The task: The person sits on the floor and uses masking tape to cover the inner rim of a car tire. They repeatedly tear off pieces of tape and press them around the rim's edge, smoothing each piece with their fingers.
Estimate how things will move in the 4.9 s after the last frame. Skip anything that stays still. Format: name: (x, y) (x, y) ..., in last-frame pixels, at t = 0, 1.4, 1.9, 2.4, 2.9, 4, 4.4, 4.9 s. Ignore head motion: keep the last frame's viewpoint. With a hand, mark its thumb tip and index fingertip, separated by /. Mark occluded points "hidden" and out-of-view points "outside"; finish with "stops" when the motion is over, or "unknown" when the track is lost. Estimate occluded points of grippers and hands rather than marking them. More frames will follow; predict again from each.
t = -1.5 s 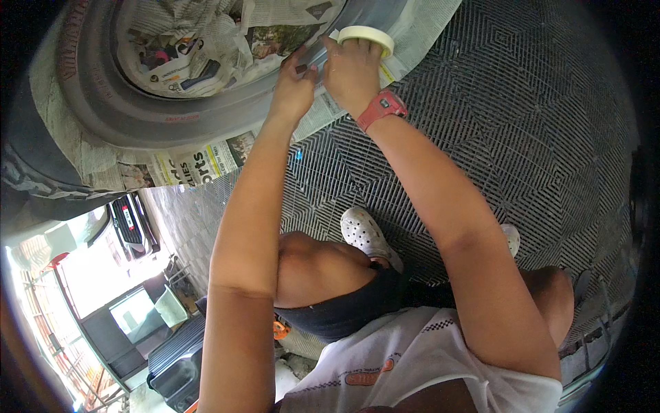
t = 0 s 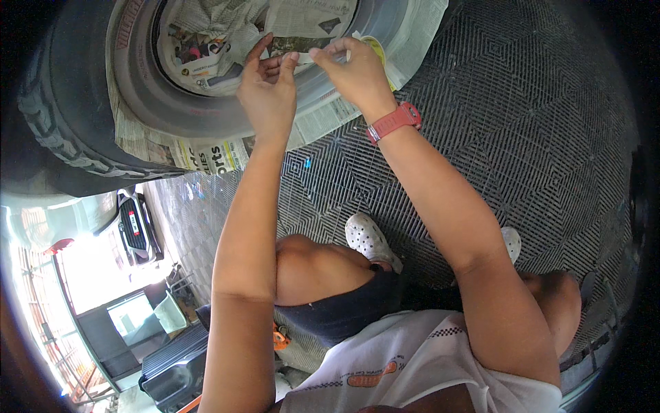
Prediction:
roll of masking tape: (371, 47) hidden hidden (339, 20) (331, 40) (326, 107) (340, 95) (359, 80)
short piece of masking tape: hidden hidden hidden hidden hidden hidden (310, 97) (273, 82)
left hand: (294, 55)/(277, 44) (291, 22)/outside (282, 20)/outside (276, 53)/(266, 28) (268, 63)/(257, 50) (319, 103)/(315, 102) (302, 84)/(292, 86) (261, 83)/(255, 71)
right hand: (314, 55)/(330, 51) outside (300, 7)/outside (294, 31)/(295, 5) (296, 53)/(305, 26) (316, 122)/(325, 82) (319, 109)/(327, 108) (291, 100)/(311, 82)

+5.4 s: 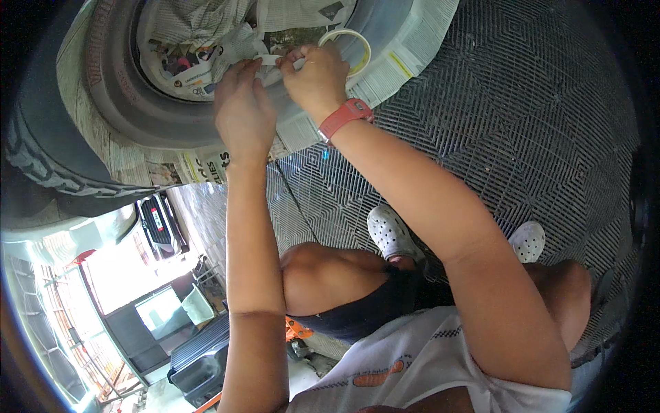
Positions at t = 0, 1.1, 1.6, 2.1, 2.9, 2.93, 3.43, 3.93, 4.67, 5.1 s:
roll of masking tape: (345, 53) (334, 59) (333, 51) (306, 61) hidden hidden hidden hidden hidden hidden
left hand: (257, 82)/(255, 66) (255, 83)/(254, 60) (267, 88)/(247, 58) (284, 65)/(271, 51) (208, 56)/(199, 62) (199, 61)/(194, 66) (179, 71)/(183, 67) (162, 74)/(169, 67) (163, 69)/(172, 63) (160, 72)/(165, 65)
right hand: (280, 61)/(292, 60) (266, 64)/(275, 60) (265, 52)/(284, 55) (307, 79)/(309, 35) (322, 1)/outside (305, 4)/outside (133, 35)/(135, 18) (131, 43)/(126, 26) (150, 30)/(133, 1) (136, 37)/(127, 9)

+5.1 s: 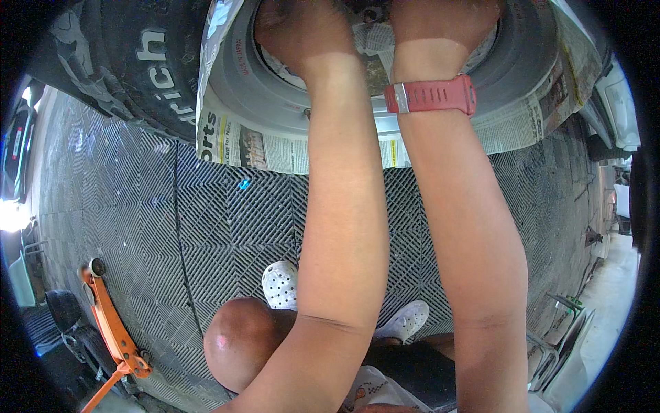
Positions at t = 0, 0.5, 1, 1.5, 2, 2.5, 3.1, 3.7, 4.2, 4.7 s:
left hand: outside outside outside outside outside outside outside (378, 3)/outside (388, 3)/outside (421, 17)/outside
right hand: outside outside outside outside outside (466, 16)/outside (513, 46)/(505, 28) (497, 12)/(493, 4) (488, 5)/outside (479, 3)/outside

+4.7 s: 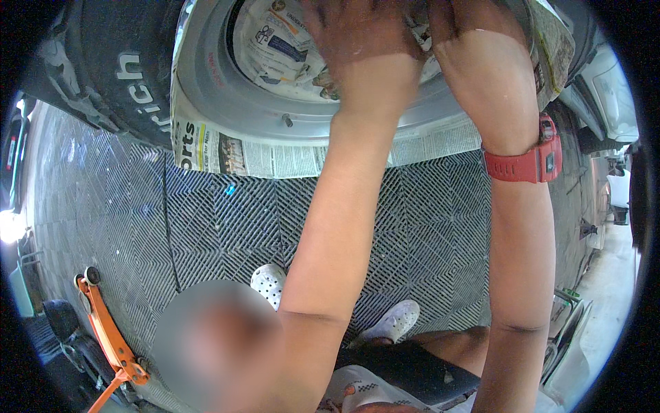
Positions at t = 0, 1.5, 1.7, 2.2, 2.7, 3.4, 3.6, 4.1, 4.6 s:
left hand: (387, 17)/outside (369, 10)/outside (370, 6)/outside outside (325, 3)/outside (400, 3)/outside (394, 1)/outside (383, 7)/outside outside
right hand: outside outside outside outside outside (448, 5)/outside (444, 42)/(433, 22) (475, 48)/(470, 12) (451, 26)/outside

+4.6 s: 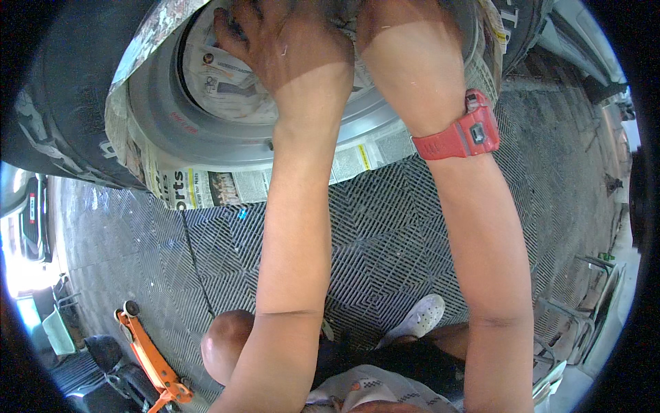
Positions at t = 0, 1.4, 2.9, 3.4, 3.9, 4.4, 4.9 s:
left hand: (319, 4)/outside (250, 47)/(256, 4) (307, 35)/outside (329, 28)/outside (351, 32)/outside (350, 34)/(362, 7) (357, 27)/(375, 2)
right hand: (369, 13)/outside (356, 38)/(352, 11) (417, 34)/(410, 8) (402, 10)/outside (395, 24)/outside (428, 49)/(430, 33) (413, 35)/(415, 34)

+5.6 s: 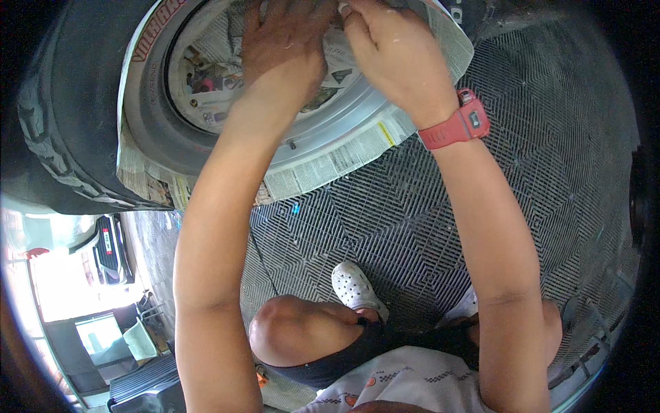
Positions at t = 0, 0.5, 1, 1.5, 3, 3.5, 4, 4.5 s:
left hand: (317, 28)/outside (313, 32)/(320, 6) (321, 30)/(328, 4) (293, 30)/(298, 2) (328, 38)/(337, 13) (334, 36)/(341, 10) (353, 45)/(357, 17) (329, 47)/(345, 23)
right hand: (356, 21)/(346, 0) (376, 13)/(382, 9) (369, 7)/(375, 2) (361, 8)/outside (377, 16)/(374, 3) (369, 15)/(370, 20) (378, 21)/(368, 9) (369, 49)/(369, 42)

